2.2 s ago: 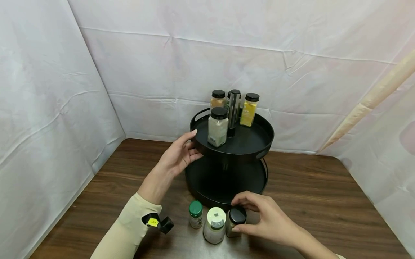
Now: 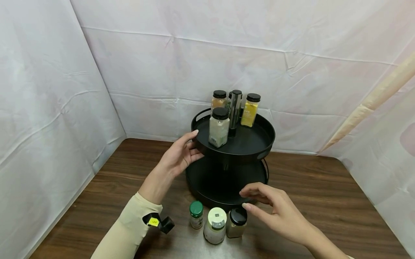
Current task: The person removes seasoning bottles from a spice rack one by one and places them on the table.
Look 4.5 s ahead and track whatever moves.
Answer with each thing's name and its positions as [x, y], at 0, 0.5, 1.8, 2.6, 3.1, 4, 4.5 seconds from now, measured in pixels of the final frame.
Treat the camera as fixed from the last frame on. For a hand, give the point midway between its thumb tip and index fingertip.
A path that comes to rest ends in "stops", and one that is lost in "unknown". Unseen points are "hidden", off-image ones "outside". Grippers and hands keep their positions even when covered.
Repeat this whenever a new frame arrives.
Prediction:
right hand: [243, 202] [245, 199] [250, 189] [262, 174] [267, 159] [252, 144] [245, 140]

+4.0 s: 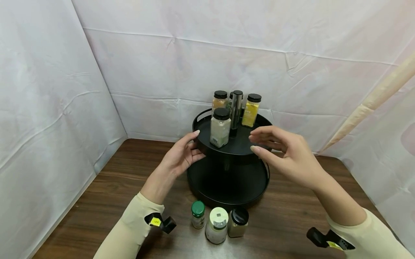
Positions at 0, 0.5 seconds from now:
right hand: [253, 144] [246, 140]

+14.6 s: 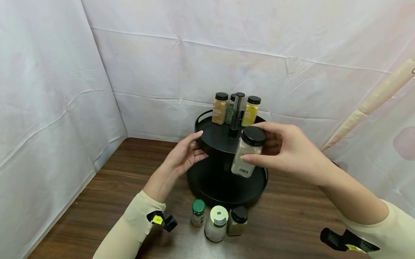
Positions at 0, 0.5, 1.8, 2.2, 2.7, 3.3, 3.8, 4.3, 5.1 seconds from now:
square jar of off-white seasoning with black lid: hidden [251, 163] [261, 180] [266, 184] [267, 186] [266, 190] [267, 196] [269, 201] [260, 207]

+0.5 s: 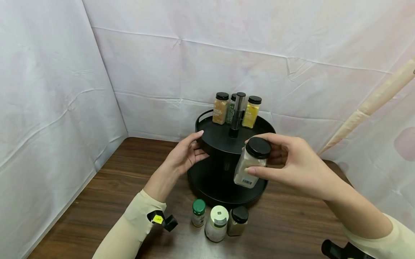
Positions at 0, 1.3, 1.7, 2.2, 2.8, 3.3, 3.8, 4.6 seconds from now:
square jar of off-white seasoning with black lid: [252, 163] [262, 181] [267, 184] [268, 186] [266, 191] [268, 196] [269, 201] [261, 207]
right hand: [248, 159] [260, 176] [266, 179] [266, 182] [265, 188] [266, 194] [266, 200] [256, 207]

